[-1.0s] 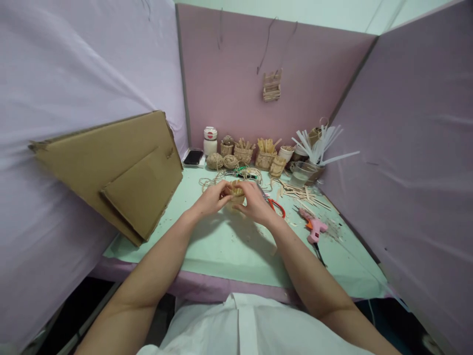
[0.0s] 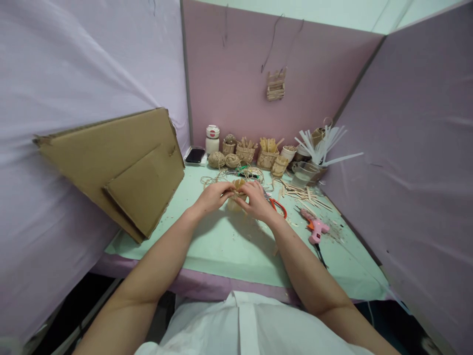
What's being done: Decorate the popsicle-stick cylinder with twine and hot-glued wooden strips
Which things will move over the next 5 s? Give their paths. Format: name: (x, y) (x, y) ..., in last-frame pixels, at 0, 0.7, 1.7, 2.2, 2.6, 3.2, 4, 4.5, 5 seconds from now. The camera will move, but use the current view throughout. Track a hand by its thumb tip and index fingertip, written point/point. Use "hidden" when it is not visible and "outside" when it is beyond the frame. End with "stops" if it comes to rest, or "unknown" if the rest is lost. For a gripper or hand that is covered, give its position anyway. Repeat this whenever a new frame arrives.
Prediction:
left hand: (232, 193)/(236, 192) (230, 193)/(235, 188) (233, 192)/(236, 187) (231, 192)/(237, 187) (235, 193)/(238, 193) (233, 192)/(233, 193) (235, 193)/(235, 195) (234, 193)/(240, 181) (237, 197)/(239, 197)
right hand: (235, 197)/(237, 197) (240, 197)/(240, 199) (239, 195)/(239, 196) (245, 196)/(243, 196) (239, 196)/(240, 195) (240, 196)/(241, 197) (241, 198)/(242, 196) (246, 197)/(245, 197) (245, 199)/(247, 199)

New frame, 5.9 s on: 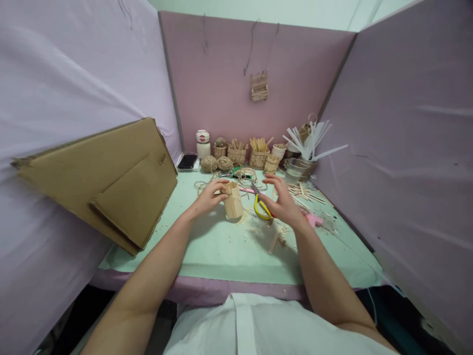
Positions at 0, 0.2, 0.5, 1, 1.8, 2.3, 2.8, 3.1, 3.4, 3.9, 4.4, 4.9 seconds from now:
pink hot glue gun: (311, 219) (311, 219) (311, 219) (309, 188) (266, 204) (264, 204) (264, 203) (264, 203) (264, 204) (265, 205) (304, 200) (305, 211)
right hand: (262, 194)/(262, 184) (306, 199)/(306, 204) (304, 221)/(314, 233) (296, 202)/(302, 197) (263, 211)/(260, 211) (259, 212)/(259, 211) (258, 212)/(259, 211) (258, 212)/(259, 211) (259, 212)/(260, 211) (259, 212)/(260, 209) (292, 199)/(295, 203) (305, 214)/(306, 221)

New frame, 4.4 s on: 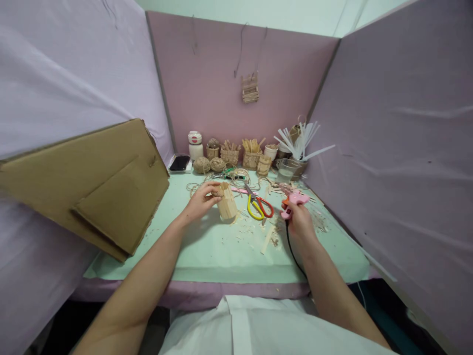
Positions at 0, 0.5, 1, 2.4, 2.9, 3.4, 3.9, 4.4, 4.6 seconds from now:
pink hot glue gun: (294, 199) (296, 210) stops
right hand: (283, 199)/(286, 202) (297, 213)/(298, 220) (247, 200)/(249, 191) (230, 198)/(229, 201) (231, 197)/(230, 201) (231, 198)/(233, 202) (230, 207)/(232, 197) (228, 207)/(230, 198) (226, 206)/(232, 192)

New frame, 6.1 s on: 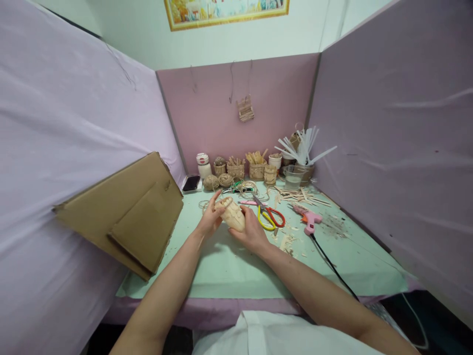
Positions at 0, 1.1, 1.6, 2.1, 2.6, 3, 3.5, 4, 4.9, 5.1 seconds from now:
popsicle-stick cylinder: (232, 215) (219, 202) (195, 192) (183, 193) (174, 194) (174, 195) (200, 196) (228, 211) stops
length of jute twine: (205, 204) (205, 204) (205, 204) (205, 204) (201, 208) (202, 207) (231, 159) (254, 146) (240, 244) (226, 225)
left hand: (224, 207)/(222, 190) (212, 196)/(225, 197) (209, 196)/(194, 188) (199, 193)/(182, 190) (189, 193)/(170, 194) (188, 193)/(169, 194) (209, 197)/(200, 190) (234, 226)/(227, 204) (224, 200)/(223, 203) (206, 197)/(206, 200)
right hand: (231, 229)/(237, 206) (241, 214)/(247, 203) (261, 205)/(265, 203) (232, 217)/(231, 213) (217, 202)/(215, 201) (205, 195)/(207, 197) (240, 143)/(246, 144) (259, 122)/(265, 126) (232, 226)/(238, 225) (246, 232)/(250, 233)

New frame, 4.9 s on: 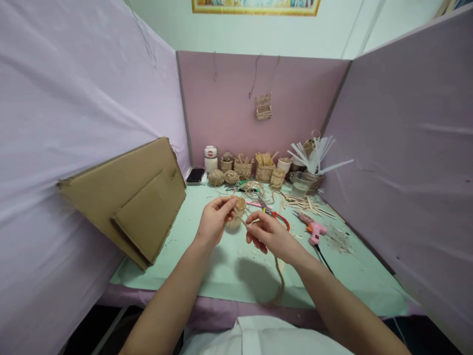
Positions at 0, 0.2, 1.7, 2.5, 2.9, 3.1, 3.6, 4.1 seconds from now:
length of jute twine: (272, 251) (252, 228) (238, 227) (237, 245) (236, 262) (241, 262) (245, 264) (214, 197)
left hand: (238, 198)/(236, 200) (219, 192)/(216, 194) (192, 205)/(192, 206) (184, 204)/(186, 204) (207, 199)/(206, 200) (217, 200)/(215, 202) (225, 204)/(222, 206) (198, 144)/(199, 148)
right hand: (245, 226)/(248, 225) (258, 235)/(260, 236) (272, 238)/(272, 249) (274, 278)/(281, 287) (273, 226)/(275, 234) (271, 220)/(274, 221) (272, 221)/(275, 219) (276, 204)/(274, 202)

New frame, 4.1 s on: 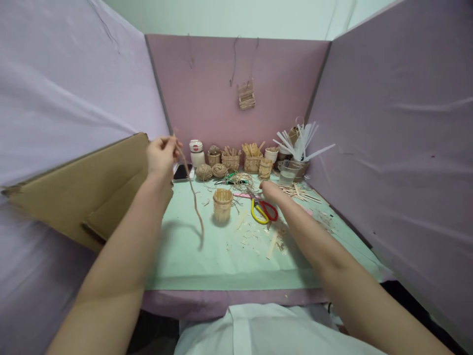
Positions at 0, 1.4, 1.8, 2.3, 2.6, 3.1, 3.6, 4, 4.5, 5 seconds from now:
red and yellow scissors: (261, 207) (261, 207) (261, 207) (261, 207) (261, 207) (257, 206) (265, 206) (275, 204) (277, 191) (244, 232)
length of jute twine: (264, 187) (226, 220) (208, 222) (213, 225) (213, 225) (199, 256) (194, 257) stops
left hand: (175, 138)/(176, 142) (209, 199)/(208, 196) (196, 199)/(193, 198) (187, 198)/(184, 200) (184, 198)/(183, 200) (213, 210)/(212, 209) (214, 211)/(213, 212) (214, 210)/(213, 211) (215, 211)/(213, 212) (217, 213)/(214, 214)
right hand: (263, 194)/(261, 192) (220, 209)/(224, 212) (211, 231)/(208, 231) (223, 236)/(227, 245) (226, 235)/(233, 253) (259, 211)/(265, 210) (273, 212)/(275, 211) (275, 208)/(281, 211) (258, 201)/(266, 193) (243, 241)/(251, 232)

